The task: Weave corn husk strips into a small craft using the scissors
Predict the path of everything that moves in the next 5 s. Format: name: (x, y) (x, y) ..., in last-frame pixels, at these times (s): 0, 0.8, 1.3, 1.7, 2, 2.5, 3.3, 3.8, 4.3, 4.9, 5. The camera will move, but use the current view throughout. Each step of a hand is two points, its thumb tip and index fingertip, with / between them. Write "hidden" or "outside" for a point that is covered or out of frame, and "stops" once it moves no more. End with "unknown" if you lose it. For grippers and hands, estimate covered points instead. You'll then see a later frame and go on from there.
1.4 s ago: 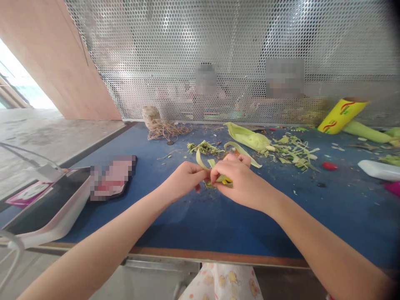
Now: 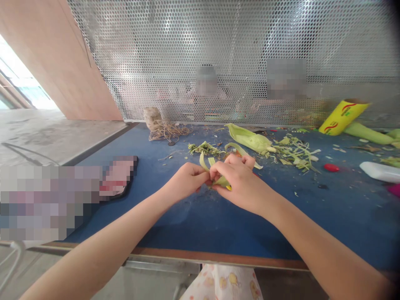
pale green woven corn husk strips: (211, 173) (210, 173) (212, 174) (208, 176) (209, 175) (210, 176) (213, 174) (214, 175) (216, 169) (229, 161) (222, 160)
left hand: (207, 178)/(208, 188) (211, 172)/(208, 185) (213, 171)/(211, 182) (211, 173)/(209, 182) (212, 172)/(210, 183) (211, 171)/(210, 184) (212, 172)/(211, 184) (215, 167)/(203, 184) (214, 169)/(206, 188) (217, 176)/(213, 165) (216, 175)/(210, 166)
right hand: (217, 184)/(215, 182) (215, 184)/(211, 186) (215, 180)/(210, 170) (213, 186)/(209, 179) (214, 180)/(213, 180) (215, 180)/(214, 174) (221, 169)/(220, 167) (227, 154)/(227, 170) (210, 184)/(207, 160) (217, 165)/(216, 162) (215, 170)/(216, 163)

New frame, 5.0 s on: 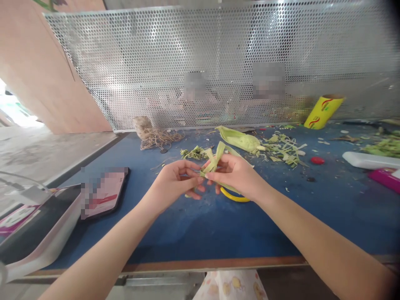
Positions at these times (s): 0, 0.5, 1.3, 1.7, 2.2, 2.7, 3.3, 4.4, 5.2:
pale green woven corn husk strips: (212, 165) (216, 162) (206, 169) (211, 159) (202, 172) (199, 173) (202, 173) (207, 168) (201, 175)
left hand: (207, 180)/(201, 172) (206, 182)/(194, 168) (191, 159)/(192, 166) (204, 169)/(202, 173) (210, 177)/(209, 165) (206, 179)/(205, 176) (206, 181)/(205, 173) (204, 170)/(203, 181) (203, 171)/(205, 174)
right hand: (205, 176)/(206, 169) (215, 162)/(219, 160) (203, 177)/(203, 177) (214, 156)/(207, 158) (201, 183)/(200, 167) (209, 176)/(206, 176) (216, 181)/(209, 171) (205, 172)/(209, 172) (199, 182)/(200, 194)

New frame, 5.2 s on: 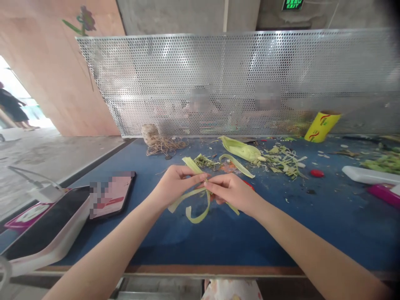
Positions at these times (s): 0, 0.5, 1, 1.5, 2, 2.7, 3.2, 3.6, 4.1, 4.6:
pale green woven corn husk strips: (205, 181) (210, 176) (212, 177) (214, 169) (220, 165) (209, 179) (205, 173) (202, 170) (203, 174) (204, 174)
left hand: (207, 178)/(208, 180) (193, 161)/(199, 166) (202, 179)/(197, 183) (190, 158)/(201, 180) (209, 180)/(204, 188) (216, 187)/(216, 181) (207, 174)/(205, 180) (203, 169)/(202, 176) (205, 170)/(208, 162) (203, 169)/(208, 171)
right hand: (204, 187)/(203, 199) (207, 178)/(201, 184) (210, 177)/(210, 180) (213, 171)/(209, 173) (220, 164)/(221, 167) (210, 187)/(207, 161) (216, 178)/(209, 172) (218, 177)/(216, 180) (204, 180)/(199, 178) (206, 177)/(205, 180)

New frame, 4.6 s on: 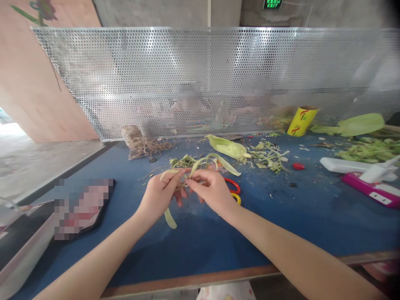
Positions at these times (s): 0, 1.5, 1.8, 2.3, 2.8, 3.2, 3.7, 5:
pale green woven corn husk strips: (186, 179) (188, 178) (191, 184) (187, 182) (189, 184) (191, 185) (189, 177) (188, 182)
left hand: (184, 174)/(191, 175) (194, 185)/(194, 186) (194, 187)/(194, 188) (189, 184)/(189, 180) (189, 186)/(192, 181) (194, 193)/(181, 162) (193, 188)/(193, 173) (188, 175)/(191, 186)
right hand: (187, 182)/(187, 185) (195, 172)/(191, 177) (198, 169)/(199, 183) (194, 187)/(194, 191) (201, 191)/(198, 195) (190, 195)/(184, 188) (193, 180)/(191, 179) (188, 190)/(187, 185)

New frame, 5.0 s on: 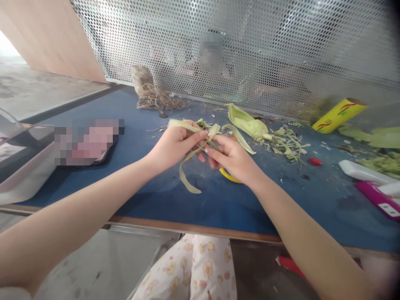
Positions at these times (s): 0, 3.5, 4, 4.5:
pale green woven corn husk strips: (206, 142) (220, 136) (219, 135) (219, 131)
right hand: (205, 150)/(202, 145) (222, 134)/(221, 139) (224, 131)/(217, 135) (220, 133)/(219, 133)

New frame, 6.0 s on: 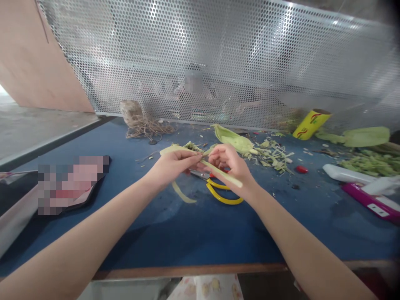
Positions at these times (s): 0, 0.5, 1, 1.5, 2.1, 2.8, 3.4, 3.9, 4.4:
pale green woven corn husk strips: (202, 160) (205, 164) (204, 152) (204, 157) (207, 154) (204, 161) (210, 164) (205, 163) (207, 165)
left hand: (203, 157)/(206, 159) (203, 170)/(212, 172) (202, 144)/(209, 155) (205, 151)/(208, 155) (210, 162)/(212, 157) (205, 164)/(206, 161) (211, 173)/(214, 172) (207, 166)/(204, 171) (213, 175)/(209, 182)
right hand: (208, 168)/(208, 159) (210, 165)/(208, 164) (215, 156)/(216, 157) (208, 162)/(208, 165) (210, 156)/(210, 163) (211, 170)/(202, 173) (212, 160)/(214, 165) (220, 156)/(216, 154) (211, 170)/(209, 170)

